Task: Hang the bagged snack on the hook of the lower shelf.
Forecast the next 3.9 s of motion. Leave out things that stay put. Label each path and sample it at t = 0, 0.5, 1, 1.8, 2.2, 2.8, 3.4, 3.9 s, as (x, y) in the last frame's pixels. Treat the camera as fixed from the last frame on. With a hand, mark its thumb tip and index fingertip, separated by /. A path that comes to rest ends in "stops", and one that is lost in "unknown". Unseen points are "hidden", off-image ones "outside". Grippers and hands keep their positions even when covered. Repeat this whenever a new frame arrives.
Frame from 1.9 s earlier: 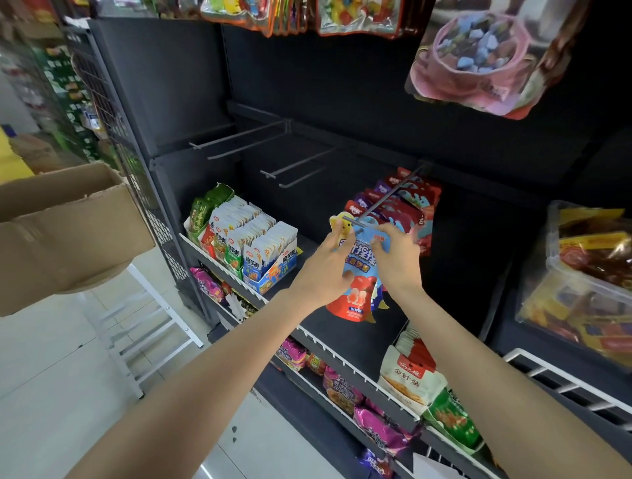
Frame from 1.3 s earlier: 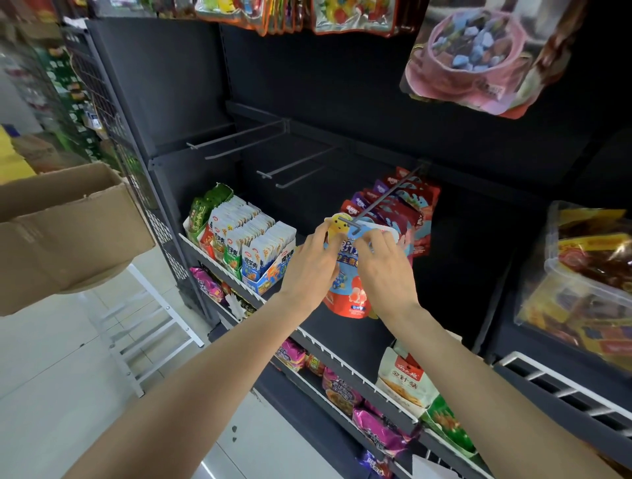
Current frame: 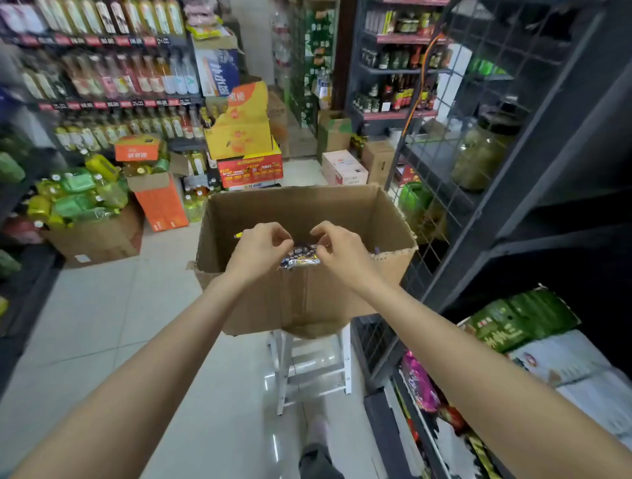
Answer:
maroon-trimmed plum lollipop bag: hidden (329, 277) (329, 273) (332, 238) (334, 179) (486, 292) outside outside
maroon-trimmed plum lollipop bag: hidden (288, 281) (288, 273) (300, 243) (266, 215) hidden hidden outside
left hand: (289, 239)/(291, 240) (288, 260)/(280, 257) (283, 281)/(277, 278) (284, 210)/(295, 208) (327, 185)/(303, 191) (549, 228)/(528, 223) outside outside
right hand: (322, 246)/(312, 235) (311, 259)/(314, 240) (324, 247)/(328, 240) (325, 226)/(322, 226) (348, 172)/(341, 166) outside/(585, 244) outside unknown

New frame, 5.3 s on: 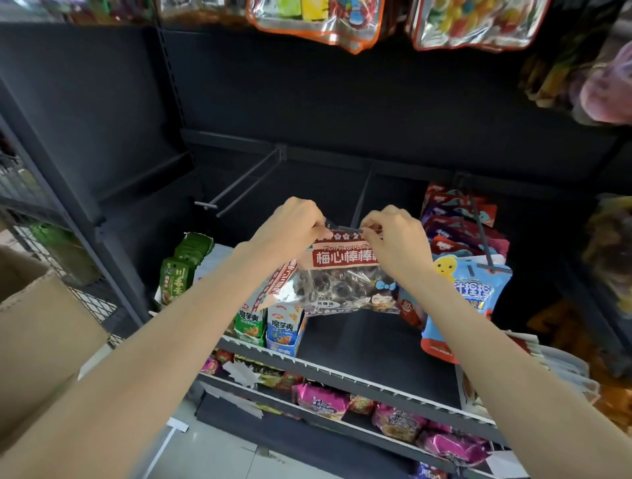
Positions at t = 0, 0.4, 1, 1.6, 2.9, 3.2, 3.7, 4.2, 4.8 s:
maroon-trimmed plum lollipop bag: (351, 272) (352, 262) (350, 213) (362, 203) (362, 203) (362, 203) (362, 203) hidden hidden
maroon-trimmed plum lollipop bag: (281, 286) (293, 272) (314, 275) (340, 281) (354, 273) (354, 268) (353, 261) (356, 243) (355, 230)
left hand: (331, 228)/(321, 231) (322, 219)/(309, 225) (318, 213)/(310, 220) (326, 233)/(329, 233) (343, 230)/(348, 222) (345, 230)/(348, 228) (344, 216)/(348, 216) (349, 193)/(360, 188) (354, 188)/(359, 191)
right hand: (365, 222)/(363, 223) (377, 209)/(370, 210) (385, 197)/(378, 181) (346, 253)/(332, 258) (381, 233)/(387, 238) (366, 230)/(366, 231) (366, 217)/(364, 221) (382, 202)/(372, 198) (384, 198)/(374, 189)

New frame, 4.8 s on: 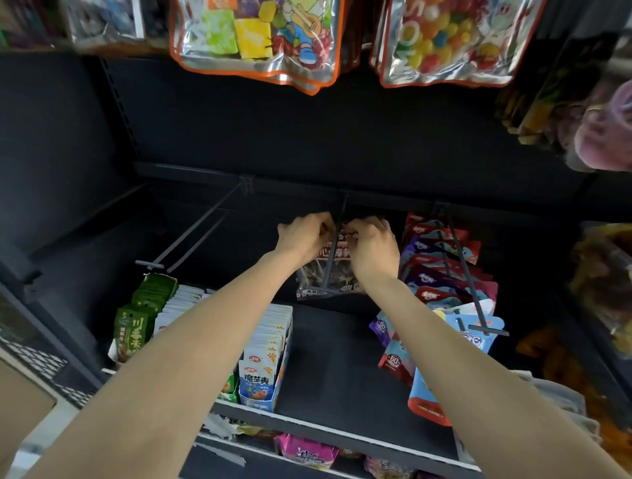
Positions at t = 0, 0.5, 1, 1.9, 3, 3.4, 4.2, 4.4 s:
left hand: (327, 226)/(333, 229) (294, 263)/(292, 251) (46, 369)/(52, 373) outside outside outside outside outside
right hand: (360, 236)/(349, 225) (329, 290)/(322, 284) (86, 355)/(73, 355) outside outside outside outside outside

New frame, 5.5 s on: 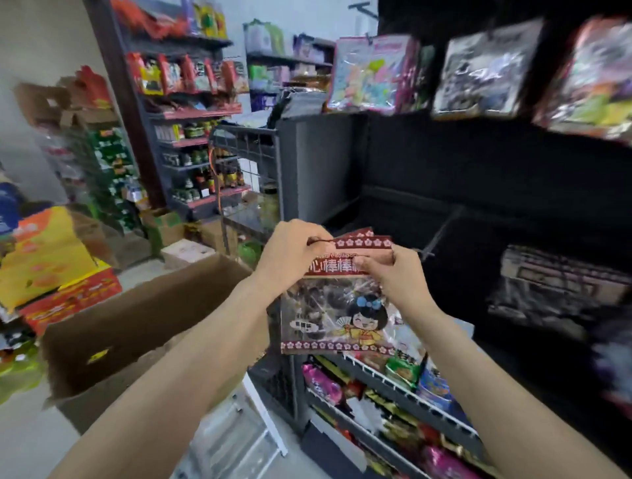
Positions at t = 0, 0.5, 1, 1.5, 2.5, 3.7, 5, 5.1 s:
maroon-trimmed plum lollipop bag: (357, 235) (579, 330) outside (599, 371) (610, 367) (584, 343) (603, 288) (603, 288)
maroon-trimmed plum lollipop bag: (336, 298) (486, 384) (489, 374) (470, 353) (475, 345) (485, 340) (529, 343) (527, 345)
left hand: (328, 244)/(332, 241) (533, 331)/(529, 326) (562, 318)/(554, 314) (519, 307)/(508, 305) (520, 296)/(510, 298) (531, 293)/(526, 296) (557, 295)/(553, 290) (551, 295)/(550, 285)
right hand: (352, 259)/(356, 255) (568, 347)/(563, 356) (609, 325)/(604, 345) (605, 317)/(590, 330) outside (630, 315)/(597, 295) (610, 301)/(603, 310) (606, 298)/(602, 308)

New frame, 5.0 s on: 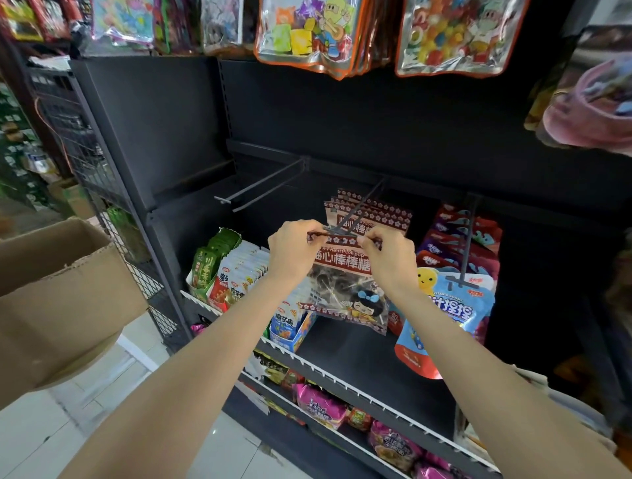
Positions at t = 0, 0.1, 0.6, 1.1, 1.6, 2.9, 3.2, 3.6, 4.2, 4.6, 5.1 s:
maroon-trimmed plum lollipop bag: (344, 281) (342, 284) (350, 262) (357, 251) stops
clear candy bag with blue striped edges: hidden hidden hidden hidden hidden (14, 312) outside outside (5, 168) (154, 208) (222, 242)
clear candy bag with blue striped edges: hidden hidden hidden hidden hidden (2, 352) outside outside (24, 232) (148, 256) (174, 260)
left hand: (324, 232)/(326, 229) (320, 233)/(325, 224) (329, 251)/(338, 218) (320, 231)/(327, 215) (102, 261)/(109, 259) (6, 329)/(2, 336) outside outside (21, 187)/(32, 180) (148, 220)/(157, 224) (172, 228)/(174, 234)
right hand: (361, 234)/(360, 243) (360, 232)/(358, 241) (381, 241)/(371, 218) (345, 271)/(344, 259) (128, 262)/(124, 259) (24, 314)/(20, 310) outside outside (42, 177)/(44, 184) (179, 216)/(175, 222) (238, 216)/(231, 214)

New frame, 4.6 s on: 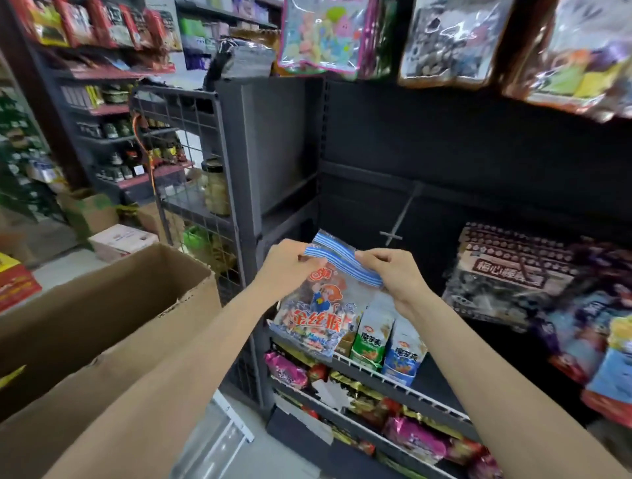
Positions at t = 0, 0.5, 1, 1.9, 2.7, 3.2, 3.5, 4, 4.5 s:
clear candy bag with blue striped edges: (341, 247) (391, 280) (385, 268) (380, 245) (403, 229) (410, 224) (410, 224) hidden hidden
clear candy bag with blue striped edges: (321, 298) (345, 298) (350, 285) (376, 281) (384, 273) (385, 269) (387, 270) (402, 232) (407, 229)
left hand: (321, 258)/(325, 262) (335, 265)/(331, 271) (341, 252)/(334, 261) (368, 257)/(365, 266) (375, 252)/(374, 255) (370, 238)/(377, 243) (371, 238)/(374, 242) (377, 212)/(383, 210) (382, 212)/(388, 203)
right hand: (354, 254)/(350, 260) (395, 250)/(387, 249) (397, 242)/(391, 244) (397, 247)/(392, 240) (418, 226)/(410, 217) (398, 240)/(394, 252) (400, 241)/(398, 254) (424, 228)/(415, 219) (419, 225)/(413, 218)

